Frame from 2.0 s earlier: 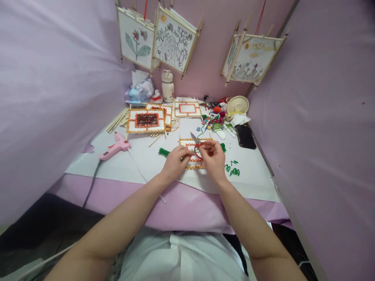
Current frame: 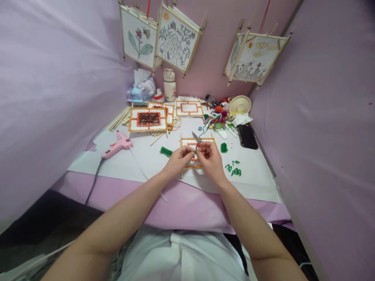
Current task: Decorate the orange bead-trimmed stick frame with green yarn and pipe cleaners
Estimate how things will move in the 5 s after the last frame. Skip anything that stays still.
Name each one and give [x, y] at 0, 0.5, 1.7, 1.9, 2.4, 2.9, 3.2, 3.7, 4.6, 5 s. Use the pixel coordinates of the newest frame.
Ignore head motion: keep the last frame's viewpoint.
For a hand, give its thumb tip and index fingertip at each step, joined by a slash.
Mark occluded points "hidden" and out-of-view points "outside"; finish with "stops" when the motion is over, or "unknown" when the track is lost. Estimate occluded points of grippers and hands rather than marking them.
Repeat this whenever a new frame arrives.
right hand: [198, 152]/[200, 146] [198, 153]/[200, 147] [199, 150]/[202, 146] [199, 151]/[199, 151] [198, 152]/[198, 156] [197, 152]/[195, 153] [198, 152]/[197, 155] [200, 152]/[199, 154] [199, 153]/[199, 155] [201, 147]/[197, 148]

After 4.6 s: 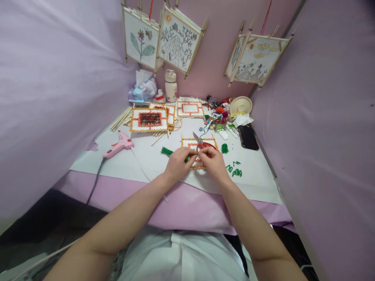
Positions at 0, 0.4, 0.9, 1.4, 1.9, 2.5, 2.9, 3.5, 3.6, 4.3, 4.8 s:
left hand: [196, 156]/[197, 156] [196, 154]/[195, 155] [193, 147]/[198, 157] [200, 158]/[198, 160] [199, 154]/[199, 158] [199, 154]/[198, 158] [200, 158]/[197, 161] [199, 155]/[198, 156] [199, 155]/[198, 157] [197, 151]/[195, 153] [201, 156]/[199, 159]
right hand: [200, 154]/[199, 156] [202, 147]/[198, 148] [199, 151]/[198, 153] [200, 150]/[200, 153] [198, 152]/[197, 155] [198, 151]/[198, 153] [202, 149]/[202, 153] [201, 149]/[201, 153] [200, 150]/[201, 153] [196, 152]/[196, 155] [199, 152]/[200, 156]

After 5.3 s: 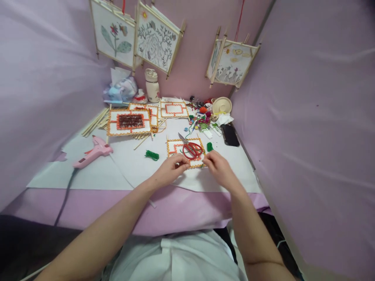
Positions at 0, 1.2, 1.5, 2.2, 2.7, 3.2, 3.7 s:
bunch of green yarn snippets: hidden [221, 162] [218, 163] [234, 160] [196, 132] [170, 133] [171, 129]
left hand: [190, 165]/[189, 167] [187, 161]/[185, 165] [186, 161]/[185, 164] [187, 160]/[185, 165] [191, 173]/[194, 176] [190, 169]/[191, 174] [186, 164]/[188, 169]
right hand: [205, 159]/[207, 164] [214, 162]/[226, 162] [219, 166]/[223, 162] [236, 161]/[238, 156] [199, 134]/[200, 129] [172, 129]/[174, 124] [214, 134]/[213, 135]

